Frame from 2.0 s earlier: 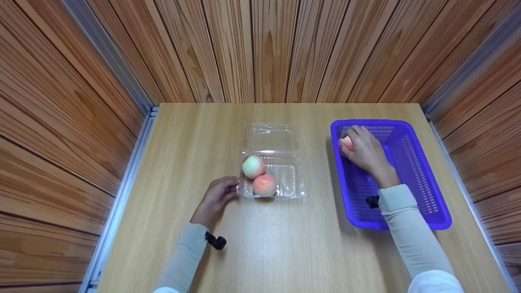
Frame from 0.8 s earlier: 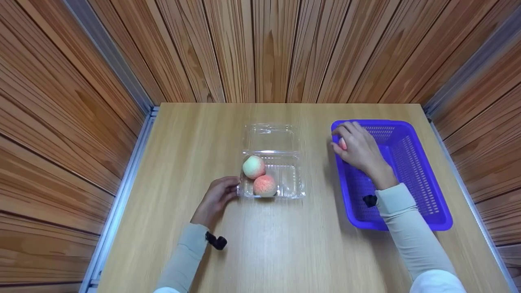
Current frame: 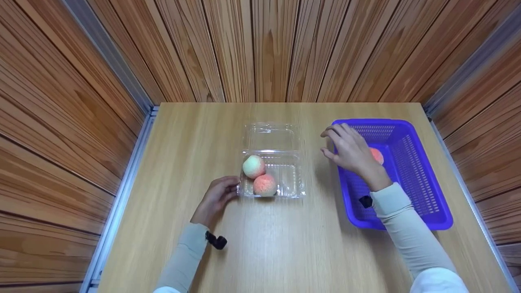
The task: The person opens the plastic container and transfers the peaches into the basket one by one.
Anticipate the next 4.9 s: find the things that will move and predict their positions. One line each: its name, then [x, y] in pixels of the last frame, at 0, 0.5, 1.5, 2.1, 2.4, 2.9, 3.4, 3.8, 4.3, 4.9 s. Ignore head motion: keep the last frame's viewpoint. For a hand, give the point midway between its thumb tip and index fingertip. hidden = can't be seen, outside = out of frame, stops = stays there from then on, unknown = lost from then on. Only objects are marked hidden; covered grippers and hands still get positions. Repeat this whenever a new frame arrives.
right hand: [326, 144] [321, 146] [312, 148] [306, 150] [304, 151] [300, 155] [295, 159] [289, 162] [283, 167] [279, 169]

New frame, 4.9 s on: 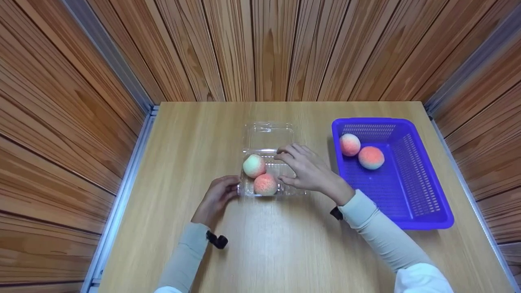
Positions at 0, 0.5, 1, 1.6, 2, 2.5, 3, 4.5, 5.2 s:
right hand: [280, 168] [277, 171] [273, 173] [270, 175] [269, 178] [267, 180] [265, 183] stops

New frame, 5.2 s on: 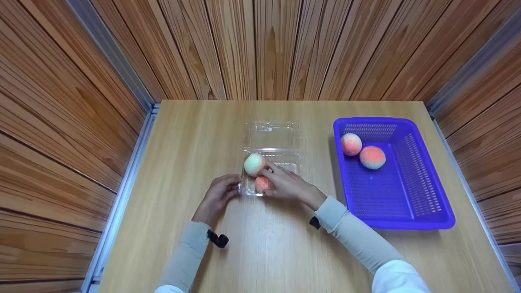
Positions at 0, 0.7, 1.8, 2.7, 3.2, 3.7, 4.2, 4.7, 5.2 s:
orange-pink peach: [266, 183] [267, 183] [268, 182] [274, 177] [276, 175] [278, 173] stops
right hand: [263, 184] [265, 184] [267, 184] [274, 178] [276, 176] stops

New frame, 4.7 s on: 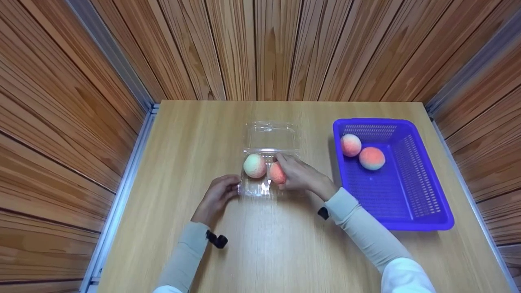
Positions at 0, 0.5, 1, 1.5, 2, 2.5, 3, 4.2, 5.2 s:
orange-pink peach: [280, 173] [281, 172] [283, 172] [284, 170] [288, 169] [291, 168] [296, 165] [307, 156] [317, 153]
right hand: [280, 174] [278, 174] [281, 174] [283, 173] [285, 172] [290, 171] [295, 168] [306, 159] [315, 156]

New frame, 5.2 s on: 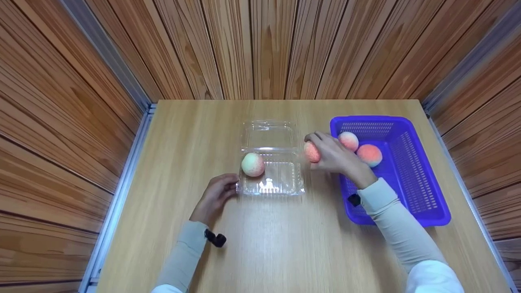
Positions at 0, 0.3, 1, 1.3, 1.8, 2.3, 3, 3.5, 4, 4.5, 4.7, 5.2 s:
orange-pink peach: [314, 151] [317, 150] [323, 148] [324, 147] [329, 145] [334, 145] [342, 147] [346, 148] [349, 149] [351, 151] stops
right hand: [312, 154] [315, 153] [321, 150] [323, 149] [327, 148] [333, 147] [341, 148] [344, 150] [347, 152] [349, 154] stops

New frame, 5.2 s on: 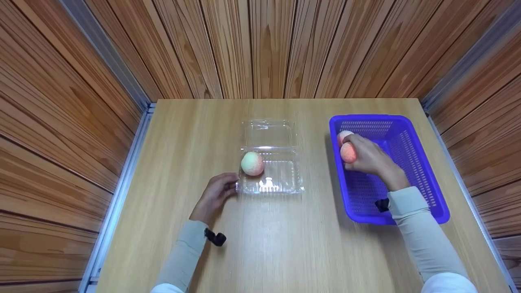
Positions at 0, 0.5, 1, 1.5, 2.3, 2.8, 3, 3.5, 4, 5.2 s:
orange-pink peach: [350, 152] [350, 155] [350, 156] [350, 158] [349, 160] stops

